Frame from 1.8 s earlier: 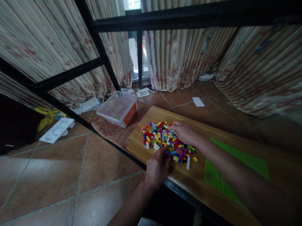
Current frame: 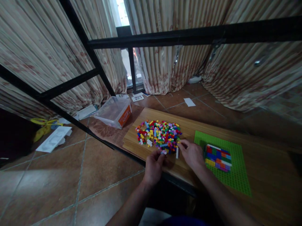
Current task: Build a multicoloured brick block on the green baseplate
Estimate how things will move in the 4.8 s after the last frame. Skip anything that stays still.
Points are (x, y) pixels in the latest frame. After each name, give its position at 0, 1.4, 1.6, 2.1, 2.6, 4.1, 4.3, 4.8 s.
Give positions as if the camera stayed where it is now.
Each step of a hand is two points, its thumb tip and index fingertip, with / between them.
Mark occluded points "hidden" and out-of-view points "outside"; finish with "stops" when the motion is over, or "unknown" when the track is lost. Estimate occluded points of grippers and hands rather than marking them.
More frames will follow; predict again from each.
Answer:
left hand: (167, 152)/(166, 155) (165, 158)/(166, 159) (163, 156)/(164, 156) (162, 158)/(162, 153) (162, 137)/(163, 142) (166, 158)/(167, 157) (166, 156)/(166, 153) (165, 156)/(167, 151)
right hand: (179, 143)/(178, 143) (176, 149)/(174, 149) (174, 142)/(174, 142) (158, 131)/(156, 132) (166, 139)/(163, 139) (184, 152)/(181, 152) (182, 150)/(179, 148) (180, 153)/(180, 145)

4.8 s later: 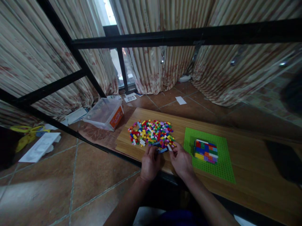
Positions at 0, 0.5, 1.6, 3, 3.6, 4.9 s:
long white brick: (169, 148) (181, 158) (211, 170) (176, 157) hidden (167, 148)
left hand: (158, 154)/(159, 149) (158, 150)/(159, 148) (158, 150)/(159, 148) (160, 154)/(160, 156) (159, 155)/(160, 156) (133, 125)/(134, 124)
right hand: (172, 151)/(171, 142) (183, 163)/(178, 158) (214, 177)/(211, 170) (179, 165)/(175, 158) (163, 153)/(165, 144) (164, 150)/(167, 143)

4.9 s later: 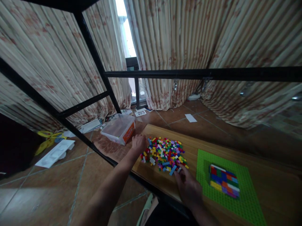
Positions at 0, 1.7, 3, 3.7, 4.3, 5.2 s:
white brick: hidden hidden hidden hidden (158, 171) (170, 180)
narrow white brick: hidden hidden hidden hidden (154, 167) (165, 177)
left hand: (145, 141)/(146, 140) (182, 209)/(184, 217) (157, 174)/(158, 171) (149, 174)/(149, 170) (157, 171)/(158, 171) (169, 179)/(169, 180)
right hand: (176, 172)/(178, 164) (183, 206)/(177, 201) (178, 179)/(175, 176) (155, 165)/(154, 162) (162, 172)/(158, 172) (184, 173)/(180, 168)

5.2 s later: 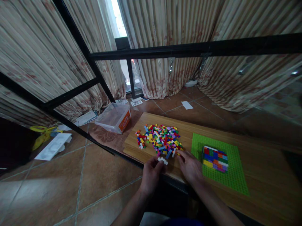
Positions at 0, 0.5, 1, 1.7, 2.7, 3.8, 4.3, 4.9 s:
white brick: (165, 161) (167, 165) (195, 170) (206, 158) hidden (207, 159) stops
narrow white brick: (160, 159) (165, 165) (172, 168) (175, 168) (209, 174) (192, 186) (186, 184) (188, 184)
left hand: (164, 160)/(164, 162) (170, 167)/(168, 168) (176, 171)/(174, 168) (179, 171)/(177, 167) (208, 180)/(209, 161) (191, 183)/(190, 181) (182, 179)/(183, 180) (186, 183)/(187, 181)
right hand: (179, 155)/(175, 151) (170, 167)/(165, 167) (200, 175)/(194, 170) (213, 159)/(209, 160) (212, 154)/(219, 148) unknown

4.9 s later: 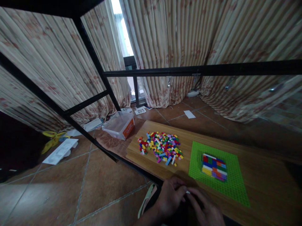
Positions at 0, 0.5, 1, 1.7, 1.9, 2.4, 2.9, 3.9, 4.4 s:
narrow white brick: (188, 192) (203, 192) (226, 187) (191, 177) (181, 169) (180, 163) stops
left hand: (186, 191)/(187, 189) (191, 188)/(190, 187) (194, 190)/(192, 188) (180, 181)/(181, 180) (167, 171)/(168, 171) (151, 155)/(153, 154) (146, 136)/(148, 134) (146, 137)/(145, 132) (152, 134)/(154, 131)
right hand: (190, 199)/(186, 194) (208, 196)/(203, 193) (232, 192)/(227, 188) (197, 180)/(193, 178) (185, 170)/(182, 170) (185, 160)/(183, 160) (181, 159)/(181, 159) (164, 137)/(162, 135) (158, 135)/(154, 135)

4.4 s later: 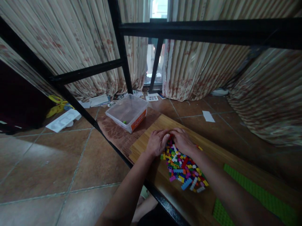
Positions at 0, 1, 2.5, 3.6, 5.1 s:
bunch of red and yellow bricks: hidden (178, 145) outside outside hidden
left hand: (169, 135)/(170, 131) (158, 135)/(159, 132) outside outside (181, 154)/(180, 152)
right hand: (175, 137)/(168, 134) (182, 145)/(178, 143) outside (204, 225)/outside (199, 166)/(193, 164)

